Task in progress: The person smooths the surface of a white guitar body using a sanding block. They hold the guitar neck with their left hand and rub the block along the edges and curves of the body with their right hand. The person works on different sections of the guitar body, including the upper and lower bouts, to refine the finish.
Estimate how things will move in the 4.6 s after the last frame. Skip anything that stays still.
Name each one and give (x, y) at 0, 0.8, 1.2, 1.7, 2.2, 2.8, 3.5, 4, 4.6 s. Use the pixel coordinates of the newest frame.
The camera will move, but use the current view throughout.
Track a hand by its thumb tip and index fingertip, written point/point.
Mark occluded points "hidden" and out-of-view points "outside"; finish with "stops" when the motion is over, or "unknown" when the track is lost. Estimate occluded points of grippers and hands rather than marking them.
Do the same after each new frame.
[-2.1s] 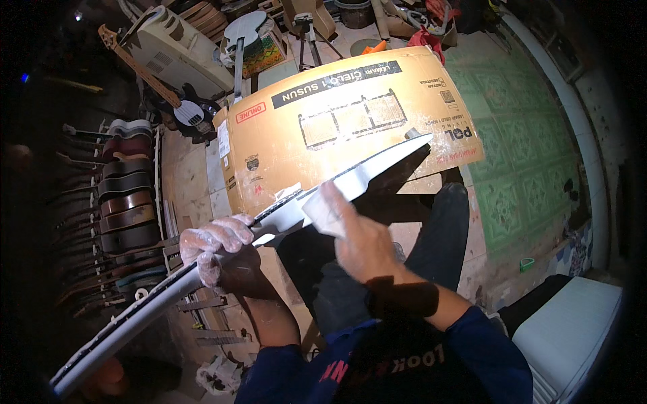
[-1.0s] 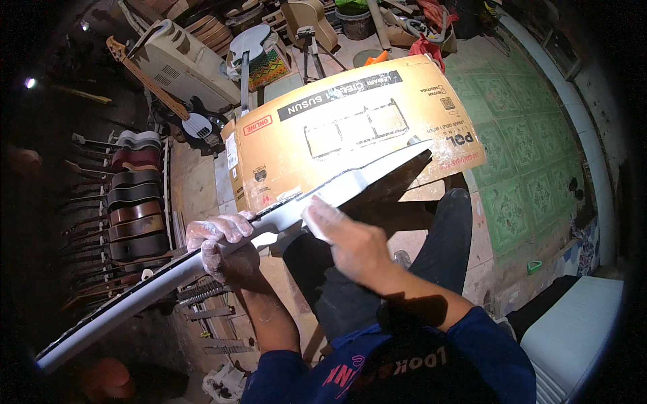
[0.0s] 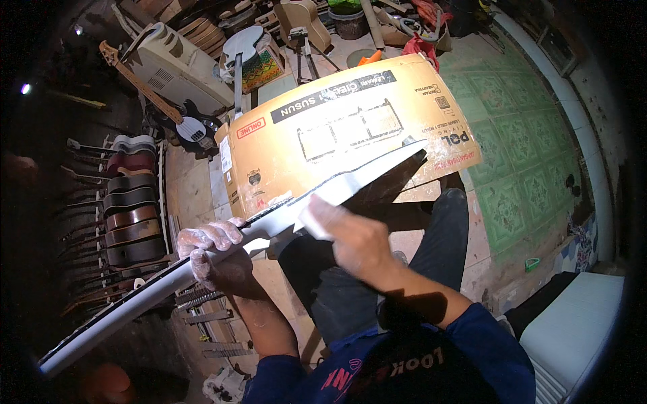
white guitar: (284, 216) (288, 216) (285, 218) (290, 220) (289, 217) (289, 219) (278, 210) (270, 198) (268, 195)
white sanding block: (315, 219) (330, 196) (331, 204) (361, 192) (362, 192) (356, 193) (420, 151) (414, 167) (423, 150)
left hand: (194, 256)/(204, 246) (195, 255)/(207, 244) (196, 257)/(207, 247) (193, 267)/(201, 254) (183, 271)/(196, 254) (185, 273)/(197, 259) (167, 246)/(183, 237) (158, 219)/(174, 213) (153, 212)/(170, 204)
right hand: (340, 229)/(316, 204) (348, 213)/(326, 183) (350, 219)/(326, 195) (365, 216)/(357, 179) (365, 213)/(354, 179) (362, 217)/(349, 182) (421, 164)/(416, 143) (418, 177)/(414, 161) (428, 161)/(422, 141)

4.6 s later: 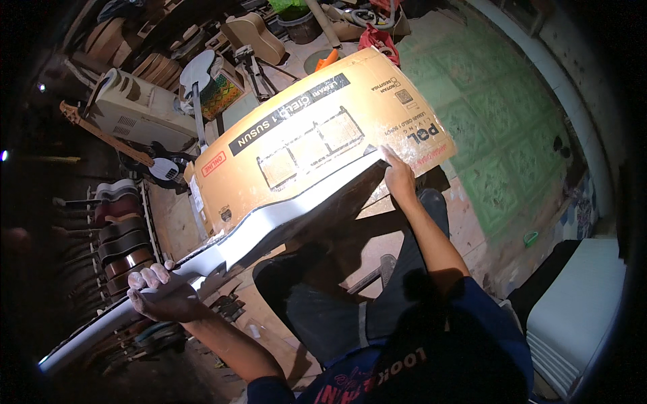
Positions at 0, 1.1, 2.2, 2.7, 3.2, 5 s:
white sanding block: (386, 157) (332, 191) (376, 158) (392, 149) (371, 161) (305, 205)
left hand: (128, 293)/(138, 283) (126, 297)/(136, 287) (146, 306)/(153, 294) (131, 286)/(141, 277) (130, 279)/(140, 271) (130, 290)/(140, 282)
right hand: (393, 168)/(384, 147) (341, 203)/(323, 185) (385, 176)/(374, 157) (396, 160)/(389, 142) (373, 179)/(366, 153) (325, 215)/(301, 195)

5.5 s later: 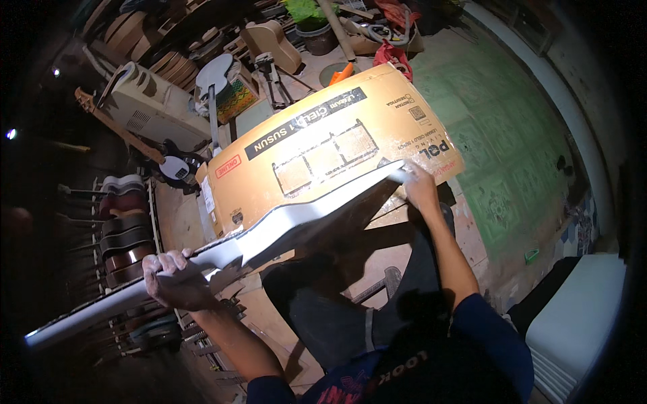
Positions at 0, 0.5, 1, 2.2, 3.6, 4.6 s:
white guitar: (237, 249) (244, 256) (239, 257) (223, 271) (236, 278) (231, 285)
white sanding block: (398, 176) (346, 233) (407, 185) (272, 299) (309, 233) (276, 254)
left hand: (145, 274)/(156, 268) (155, 287)/(164, 281) (149, 283)/(158, 278) (168, 277)/(174, 270) (182, 311)/(187, 299) (184, 310)/(194, 304)
right hand: (406, 178)/(408, 159) (353, 234)/(334, 195) (414, 185)/(411, 157) (294, 289)/(256, 251) (329, 262)/(293, 236) (299, 285)/(261, 257)

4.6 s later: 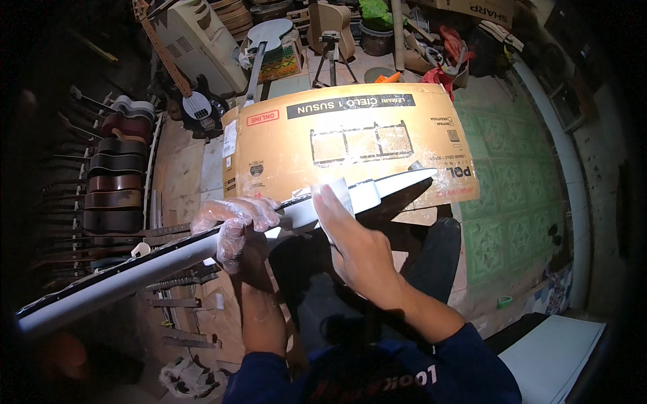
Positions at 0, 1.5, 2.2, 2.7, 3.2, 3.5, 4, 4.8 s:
white sanding block: (335, 202) (326, 231) (332, 204) (337, 222) (339, 214) (337, 216) (328, 204) (343, 214)
left hand: (228, 228)/(238, 225) (224, 229)/(234, 223) (219, 214)/(231, 209) (218, 215)/(229, 212) (220, 216)/(231, 211) (222, 226)/(232, 219) (228, 230)/(235, 222) (207, 215)/(227, 211)
right hand: (343, 242)/(322, 199) (333, 260)/(321, 205) (337, 237)/(334, 187) (345, 252)/(337, 201) (343, 242)/(338, 197) (341, 244)/(335, 198) (334, 239)/(325, 191) (360, 236)/(341, 202)

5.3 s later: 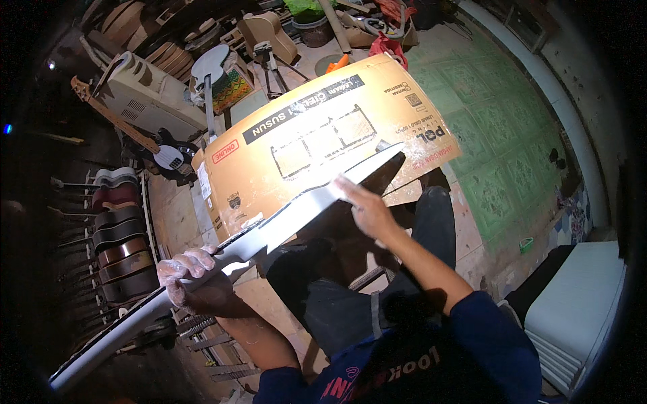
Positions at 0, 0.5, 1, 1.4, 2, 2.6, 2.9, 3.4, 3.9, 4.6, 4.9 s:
white guitar: (261, 237) (252, 225) (241, 228) (242, 226) (242, 226) (245, 226) (242, 225) (250, 229) (248, 224) (248, 229) (254, 230)
white sanding block: (341, 189) (398, 152) (347, 182) (366, 171) (360, 175) (395, 153) (392, 169) (342, 216) (405, 175) (368, 192) (343, 204)
left hand: (166, 279)/(181, 272) (152, 267)/(165, 259) (141, 260)/(156, 253) (140, 255)/(154, 249) (138, 259)/(152, 253) (142, 258)/(153, 250) (140, 256)/(154, 248) (150, 264)/(161, 254) (147, 259)/(158, 249) (153, 272)/(164, 257) (162, 270)/(175, 256)
right hand: (364, 201)/(345, 177) (394, 167)/(385, 150) (366, 187)/(351, 169) (382, 179)/(369, 160) (373, 191)/(355, 173) (402, 169)/(391, 152) (406, 167)/(398, 145) (344, 218)/(326, 174) (413, 169)/(409, 148) (368, 204)/(365, 191) (338, 219)/(326, 193)

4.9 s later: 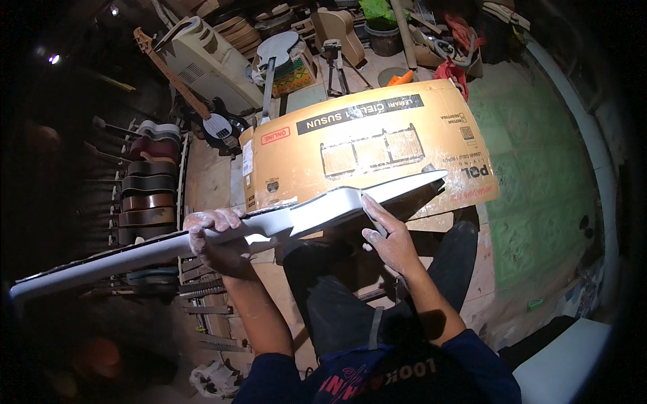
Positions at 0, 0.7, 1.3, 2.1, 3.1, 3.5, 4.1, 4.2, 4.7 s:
white guitar: (287, 219) (290, 241) (309, 245) (307, 250) (312, 245) (311, 246) stops
white sanding block: (375, 217) (356, 205) (362, 218) (375, 207) (378, 194) (360, 215) (370, 194) (348, 221) (349, 221)
left hand: (190, 232)/(206, 223) (243, 255)/(242, 250) (254, 266)/(255, 262) (249, 270)/(251, 264) (254, 270)/(254, 264) (253, 268)/(253, 262) (247, 262)/(247, 256) (246, 263)/(247, 256) (249, 268)/(249, 260)
right hand: (367, 230)/(362, 202) (357, 228)/(340, 202) (368, 233)/(348, 211) (377, 225)/(358, 201) (375, 224)/(358, 204) (372, 231)/(351, 210) (374, 224)/(351, 199) (368, 235)/(344, 212) (368, 236)/(343, 216)

